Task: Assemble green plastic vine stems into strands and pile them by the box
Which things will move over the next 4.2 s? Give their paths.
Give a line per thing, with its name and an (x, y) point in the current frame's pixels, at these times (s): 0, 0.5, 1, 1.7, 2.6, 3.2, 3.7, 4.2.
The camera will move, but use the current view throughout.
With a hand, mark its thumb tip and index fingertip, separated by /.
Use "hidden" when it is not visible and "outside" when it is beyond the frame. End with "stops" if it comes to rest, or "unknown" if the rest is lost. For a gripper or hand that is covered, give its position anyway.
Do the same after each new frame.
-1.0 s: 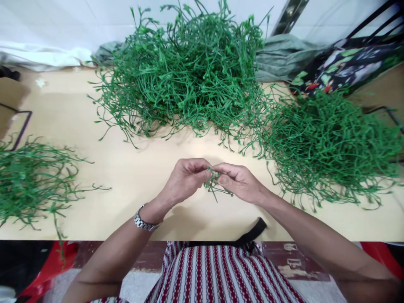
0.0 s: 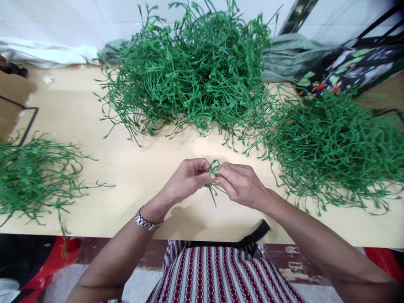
branched green plastic sprig: (213, 176) (205, 189) (207, 174) (210, 169) (202, 170) (204, 168) (197, 167) (203, 175)
small bundle of green stem pieces: hidden hidden (220, 163) (223, 174) (224, 164) (218, 175) (223, 169) (219, 175)
left hand: (219, 176)/(208, 178) (214, 183)/(209, 188) (212, 169)/(204, 173) (218, 181)/(209, 174) (207, 175)/(200, 175) (207, 168)/(202, 174) (199, 166)/(197, 172) (203, 175)/(208, 179)
right hand: (218, 178)/(217, 181) (223, 173)/(219, 178) (216, 163)/(217, 173) (209, 182)/(213, 180) (220, 168)/(219, 170) (208, 179)/(213, 184) (210, 174)/(215, 179) (205, 182)/(210, 181)

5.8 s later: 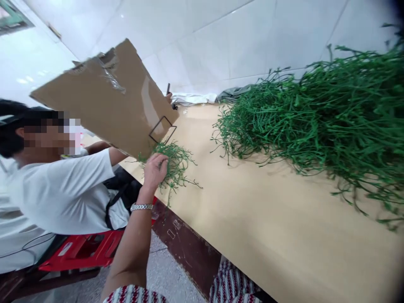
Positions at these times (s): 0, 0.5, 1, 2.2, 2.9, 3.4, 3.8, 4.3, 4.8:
loose tangle of green plastic stems: hidden hidden hidden (324, 185) (330, 196) (288, 217) (288, 221) (308, 210) (308, 219)
left hand: (167, 161)/(169, 162) (182, 153)/(182, 151) (232, 133)/(234, 132) unknown

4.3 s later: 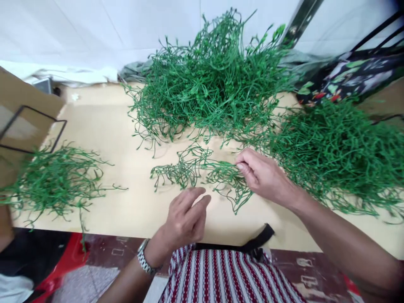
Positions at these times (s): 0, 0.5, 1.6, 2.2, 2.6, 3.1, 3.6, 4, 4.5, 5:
loose tangle of green plastic stems: (205, 174) (205, 181) (210, 187) (208, 186) (204, 195) (202, 196) (205, 184) (203, 186) (201, 182) (200, 183)
left hand: (201, 203)/(212, 198) (215, 169)/(217, 176) (205, 181)/(210, 172) (213, 176)/(218, 181) (216, 177)/(215, 176) (214, 172)/(212, 169) (215, 167)/(212, 166) (215, 169)/(220, 166) (209, 164)/(210, 166) (209, 164)/(212, 161)
right hand: (241, 163)/(238, 167) (231, 179)/(225, 175) (234, 173)/(229, 175) (228, 173)/(224, 172) (229, 172)/(219, 170) (226, 181)/(219, 185) (235, 163)/(226, 159) (227, 170)/(221, 172) (221, 179)/(208, 170) (246, 186)/(231, 185)

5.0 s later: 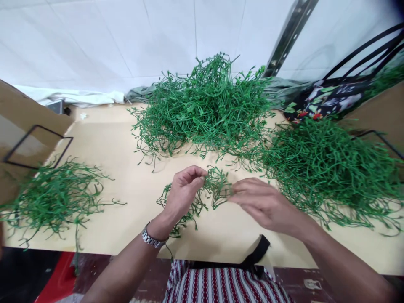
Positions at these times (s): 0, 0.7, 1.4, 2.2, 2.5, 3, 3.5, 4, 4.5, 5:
loose tangle of green plastic stems: (197, 197) (206, 202) (189, 209) stops
small bundle of green stem pieces: hidden hidden hidden (229, 185) (230, 188) (229, 189) (229, 189) (228, 188) (224, 205) (227, 183)
left hand: (205, 179)/(208, 176) (218, 192)/(223, 196) (222, 202)/(222, 212) (225, 192)/(227, 190) (222, 192)/(225, 192) (221, 195)/(225, 202) (216, 205)/(216, 216) (219, 192)/(219, 190) (212, 204)/(214, 216) (219, 195)/(219, 198)
right hand: (240, 200)/(226, 199) (231, 199)/(224, 193) (233, 199)/(229, 204) (221, 192)/(216, 186) (222, 194)/(221, 192) (228, 192)/(227, 196) (238, 198)/(239, 204) (219, 195)/(218, 193) (230, 205)/(230, 211) (221, 183)/(221, 189)

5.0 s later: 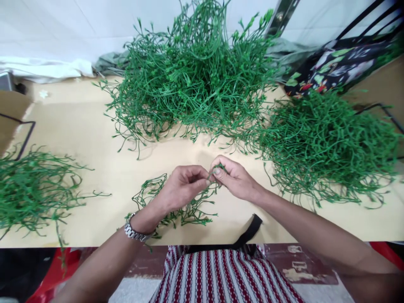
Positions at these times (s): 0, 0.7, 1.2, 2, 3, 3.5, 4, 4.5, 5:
small bundle of green stem pieces: (219, 168) (224, 177) (225, 187) (217, 180) (246, 232) hidden hidden hidden hidden
left hand: (211, 182)/(210, 185) (214, 184)/(213, 188) (209, 191)/(212, 201) (212, 175)/(207, 176) unknown
right hand: (213, 169)/(213, 176) (213, 184)/(216, 184) (214, 198)/(215, 198) (204, 188)/(205, 188) (242, 243)/(242, 241) (358, 114)/(349, 112) (288, 142)/(275, 130) (198, 174)/(196, 173) (200, 175)/(202, 174)

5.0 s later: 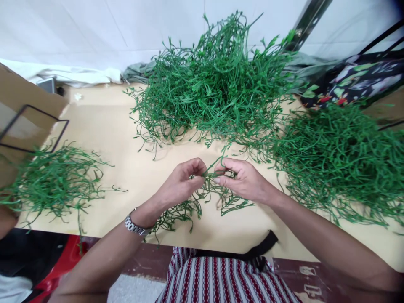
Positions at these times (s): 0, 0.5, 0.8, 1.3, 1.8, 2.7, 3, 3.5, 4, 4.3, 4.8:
long thin green plastic sprig: (216, 164) (223, 167) (223, 176) (221, 214) (224, 239) (234, 219) (246, 259) (231, 188) (239, 208) (230, 193) (229, 182)
left hand: (206, 179)/(205, 179) (214, 181)/(214, 185) (216, 185)/(213, 192) (200, 204)/(197, 215) (204, 220)/(205, 228) (213, 209)/(206, 221) (214, 232)/(203, 245) (220, 191)/(211, 199) (214, 205)/(204, 214) (213, 195)/(207, 204) (210, 183)/(208, 196)
right hand: (215, 179)/(217, 178) (212, 179)/(212, 180) (214, 185)/(220, 189) (227, 203)/(230, 212) (237, 219)/(242, 228) (225, 209)/(238, 217) (228, 237)/(250, 238) (222, 193)/(222, 194) (230, 206)/(235, 206) (227, 188)/(229, 195) (217, 186)/(216, 186)

